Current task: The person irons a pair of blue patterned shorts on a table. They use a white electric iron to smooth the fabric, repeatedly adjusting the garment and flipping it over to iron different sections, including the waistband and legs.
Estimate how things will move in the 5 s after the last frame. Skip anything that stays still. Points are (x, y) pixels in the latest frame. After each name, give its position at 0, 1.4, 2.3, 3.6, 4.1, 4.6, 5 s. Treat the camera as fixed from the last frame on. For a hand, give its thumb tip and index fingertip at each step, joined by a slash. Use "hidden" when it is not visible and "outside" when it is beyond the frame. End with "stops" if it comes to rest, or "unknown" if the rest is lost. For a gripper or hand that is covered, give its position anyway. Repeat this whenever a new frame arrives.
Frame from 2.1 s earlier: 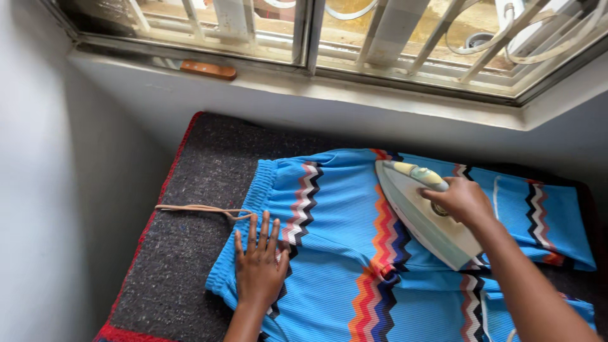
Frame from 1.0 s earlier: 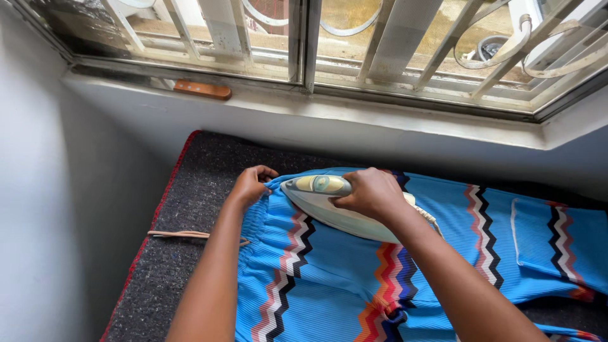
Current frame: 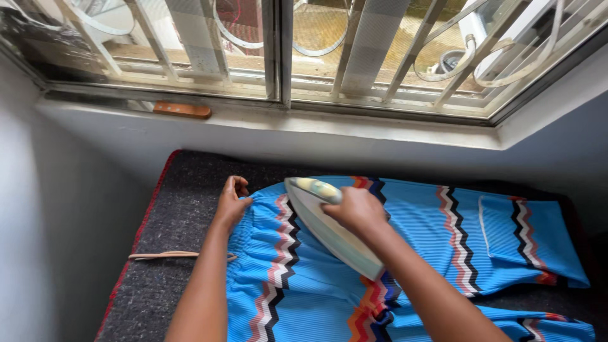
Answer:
white electric iron: (334, 224) (325, 256) (311, 336) outside outside outside outside
blue zigzag-patterned pants: (385, 271) (367, 302) (373, 309) (392, 338) (392, 338) (392, 338) (381, 321)
left hand: (254, 198)/(248, 181) (229, 287)/(198, 269) outside/(182, 317) outside/(297, 324) outside/(311, 320) outside/(181, 336) (198, 331)/(195, 326)
right hand: (325, 206)/(343, 200) (317, 254)/(324, 233) (295, 334)/(315, 311) outside outside outside outside

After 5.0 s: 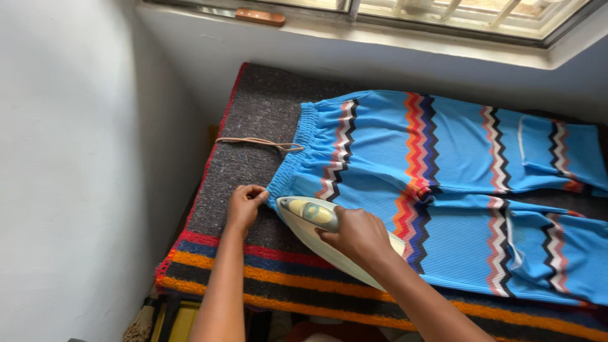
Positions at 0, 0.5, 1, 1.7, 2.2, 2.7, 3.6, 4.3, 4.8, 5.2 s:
white electric iron: (333, 236) (331, 242) (346, 224) (395, 258) (461, 271) (483, 177) (487, 172) (441, 169) (390, 148) (412, 162)
blue zigzag-patterned pants: (420, 195) (412, 189) (418, 187) (416, 184) (407, 187) stops
left hand: (269, 194)/(265, 193) (265, 190)/(265, 191) (283, 199)/(266, 185) (278, 196)/(264, 181) (395, 187)/(409, 171) (399, 162)/(396, 156) (392, 138)/(384, 110) (371, 141)/(365, 116) (324, 133)/(320, 111) (324, 137)/(320, 114)
right hand: (322, 235)/(339, 222) (319, 245)/(335, 234) (340, 215)/(355, 208) (394, 249)/(407, 240) (480, 268)/(490, 262) (512, 152)/(505, 167) (508, 125)/(505, 152) (444, 138)/(450, 147) (393, 131)/(397, 119) (406, 149)/(416, 140)

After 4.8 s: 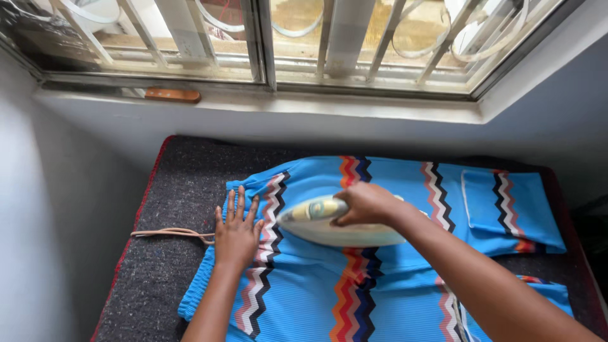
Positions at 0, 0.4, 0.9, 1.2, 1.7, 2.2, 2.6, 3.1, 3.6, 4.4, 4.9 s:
white electric iron: (340, 222) (364, 239) outside outside outside outside outside stops
blue zigzag-patterned pants: (359, 264) (359, 264) (359, 264) (359, 264) (359, 264) (359, 264) (359, 264) (359, 264) (359, 264) (332, 279) (296, 289)
left hand: (263, 220)/(257, 195) (265, 221)/(259, 195) (330, 289)/(324, 274) (434, 337)/(428, 321) outside outside outside outside/(404, 329) (216, 290)/(183, 279) (168, 276)/(157, 272) (149, 296)/(121, 301)
right hand: (332, 219)/(337, 201) (346, 244)/(358, 228) outside outside outside outside outside outside (421, 340)/(442, 319) (472, 332)/(466, 304) (552, 340)/(538, 326)

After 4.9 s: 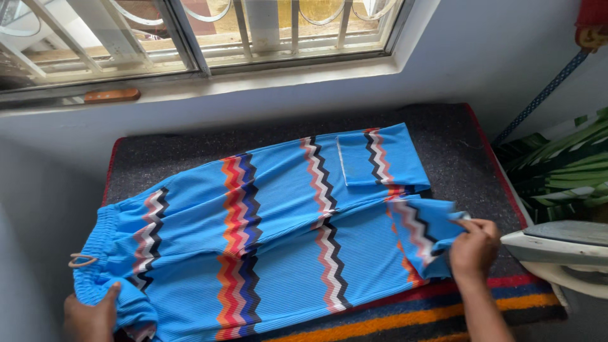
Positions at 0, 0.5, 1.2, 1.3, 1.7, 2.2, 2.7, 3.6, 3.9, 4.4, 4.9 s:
blue zigzag-patterned pants: (249, 245) (246, 243) (253, 240) (255, 237) (248, 247) (262, 237) (266, 203) (263, 219) (272, 248) (269, 220) (265, 222)
left hand: (117, 288)/(90, 298) (205, 279)/(178, 264) (248, 292)/(228, 260) (248, 307)/(242, 267) (199, 337)/(207, 296) (187, 333)/(182, 300) (177, 261)/(165, 238) (88, 276)/(93, 256) (90, 262)/(97, 262) (98, 181)/(107, 166) (169, 192)/(157, 185)
right hand: (463, 232)/(453, 224) (362, 198)/(355, 183) (404, 237)/(399, 212) (407, 269)/(392, 237) (429, 271)/(417, 248) (438, 213)/(441, 205) (407, 204)/(391, 176) (441, 186)/(442, 163) (472, 196)/(454, 181) (446, 141)/(436, 135) (423, 142)/(428, 128)

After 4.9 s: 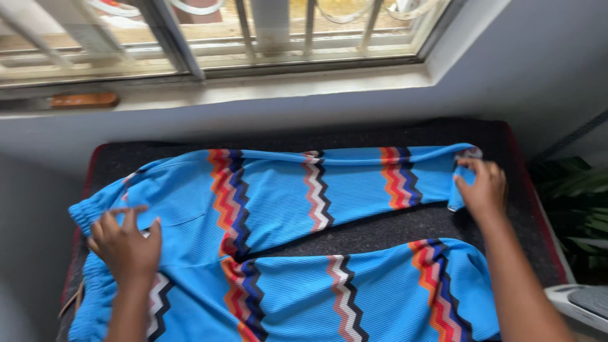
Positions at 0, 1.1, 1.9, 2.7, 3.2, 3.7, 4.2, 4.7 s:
blue zigzag-patterned pants: (266, 252) (271, 255) (258, 271) (256, 246) (254, 252) (270, 255) (262, 253) (259, 261)
left hand: (156, 223)/(143, 215) outside/(106, 324) (225, 306)/(226, 294) (187, 242)/(190, 226) outside/(349, 319) outside/(327, 329) outside/(310, 316) outside/(264, 327)
right hand: (455, 180)/(462, 164) (307, 328)/(310, 303) (437, 298)/(439, 276) (468, 236)/(472, 217) (480, 289)/(485, 290) (505, 313)/(499, 319) outside outside/(414, 322)

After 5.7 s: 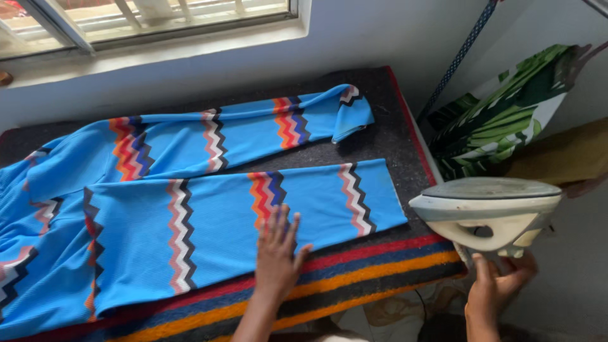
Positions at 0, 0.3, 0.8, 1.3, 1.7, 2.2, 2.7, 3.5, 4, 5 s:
white electric iron: (489, 214) (479, 202) (328, 227) (314, 220) (350, 216) (393, 222) (421, 231) (270, 225) (257, 228) (209, 266)
left hand: (309, 245)/(294, 215) (327, 244)/(310, 216) (243, 232)/(220, 210) (236, 231)/(213, 208) (249, 226)/(227, 201) (303, 217)/(285, 185) (304, 218)/(286, 186) (170, 261)/(146, 237) (165, 261)/(135, 243) (87, 289)/(82, 296)
right hand: (478, 255)/(515, 248) (479, 226)/(483, 219) (311, 206)/(321, 214) (283, 186)/(299, 202) (327, 183)/(340, 198) (388, 190)/(396, 209) (423, 193)/(426, 205) (223, 225)/(244, 209) (214, 237)/(225, 219) (152, 294)/(169, 269)

